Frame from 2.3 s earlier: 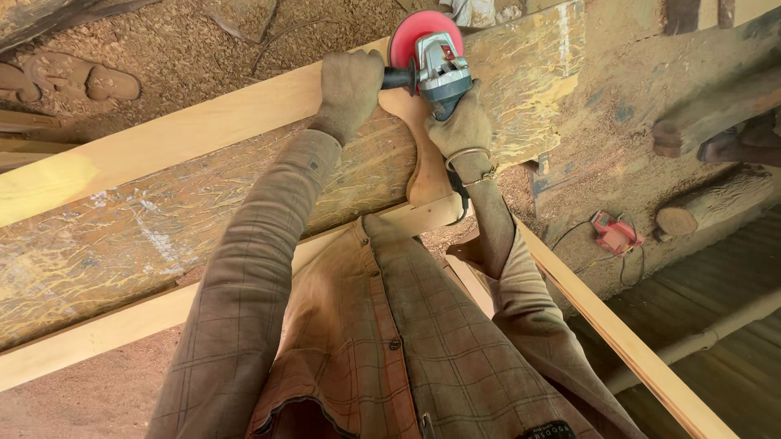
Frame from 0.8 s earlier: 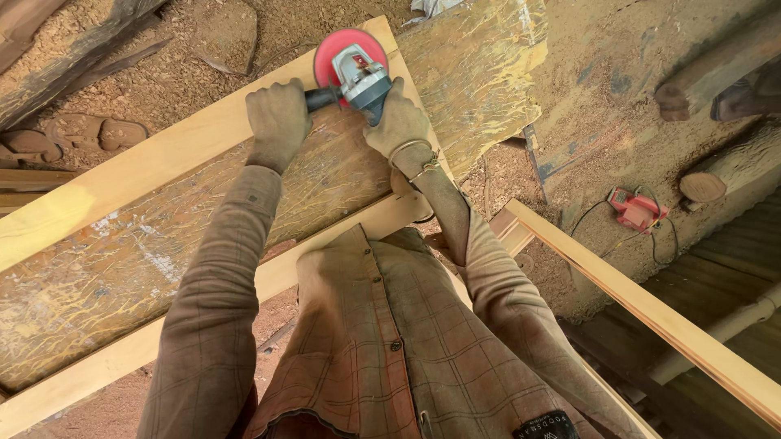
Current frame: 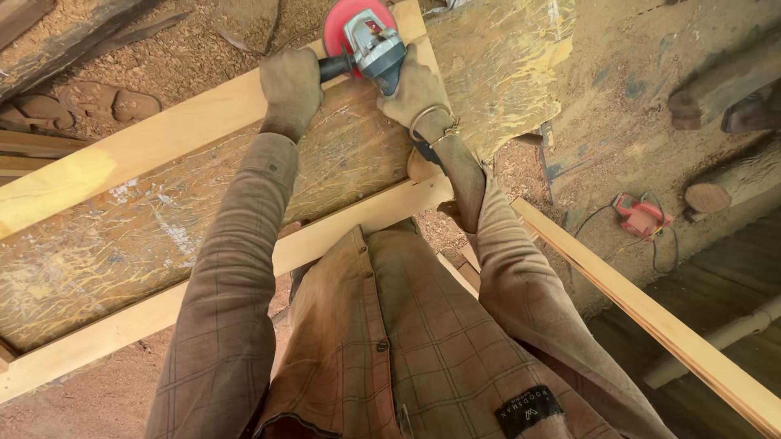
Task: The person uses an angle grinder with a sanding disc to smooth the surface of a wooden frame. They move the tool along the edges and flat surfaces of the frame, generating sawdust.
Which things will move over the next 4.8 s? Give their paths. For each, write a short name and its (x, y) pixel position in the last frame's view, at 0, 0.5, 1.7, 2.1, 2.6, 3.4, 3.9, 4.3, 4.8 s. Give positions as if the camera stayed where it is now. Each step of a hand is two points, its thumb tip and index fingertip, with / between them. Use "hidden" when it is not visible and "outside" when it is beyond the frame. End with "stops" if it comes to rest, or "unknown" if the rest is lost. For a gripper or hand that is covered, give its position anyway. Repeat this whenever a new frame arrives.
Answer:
angle grinder with red sanding disc: (375, 49) (174, 162) (504, 16) (484, 42) (592, 93) (628, 147) (538, 57) (566, 80) (580, 94)
left hand: (315, 90)/(311, 82) (159, 214)/(149, 212) (430, 32)/(430, 19) (413, 63)/(414, 54) (452, 114)/(431, 68) (420, 155)/(412, 117) (419, 184)/(403, 155) (503, 100)/(498, 77) (501, 110)/(500, 101)
right hand: (386, 106)/(414, 62) (221, 198)/(210, 156) (505, 54)/(542, 12) (487, 87)/(520, 47) (563, 126)/(602, 109) (588, 173)/(621, 161) (531, 99)/(565, 65) (553, 117)/(585, 87) (570, 132)/(603, 99)

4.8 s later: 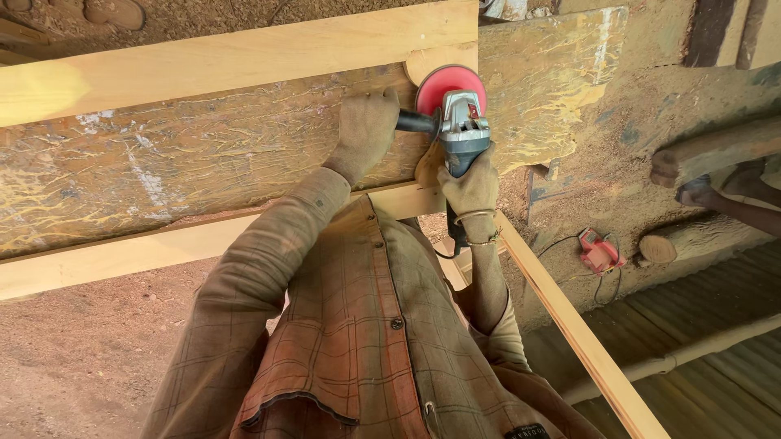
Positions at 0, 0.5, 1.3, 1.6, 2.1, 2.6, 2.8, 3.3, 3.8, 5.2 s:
angle grinder with red sanding disc: (461, 126) (320, 50) (454, 59) (263, 59) outside outside outside outside outside outside
left hand: (380, 117)/(379, 106) (241, 75)/(231, 59) (383, 34)/(384, 33) (198, 63)/(198, 63) outside outside outside outside outside outside
right hand: (440, 165)/(483, 139) (329, 108)/(365, 59) (431, 102)/(467, 63) (276, 107)/(287, 54) outside outside outside outside outside outside

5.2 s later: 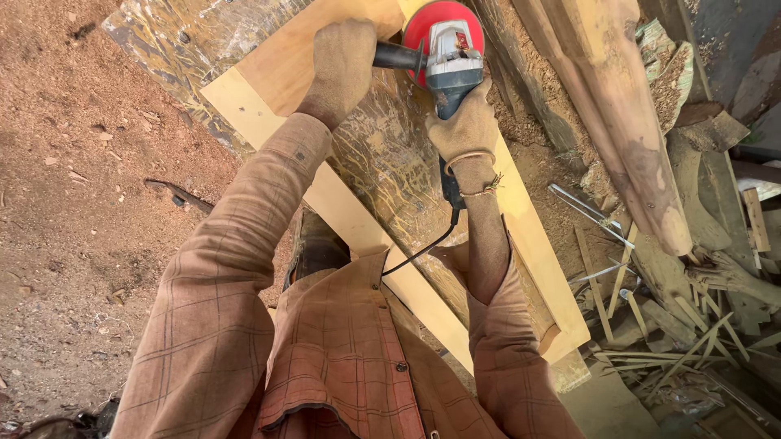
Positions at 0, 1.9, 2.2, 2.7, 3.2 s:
angle grinder with red sanding disc: (451, 63) (321, 89) (228, 184) (501, 305) outside
left hand: (353, 47)/(358, 36) (228, 109)/(228, 93) (173, 237)/(169, 236) (363, 299)/(363, 285) (387, 303)/(414, 285)
right hand: (431, 115)/(489, 79) (330, 129)/(359, 79) (260, 227)/(266, 180) (471, 333)/(506, 322) outside

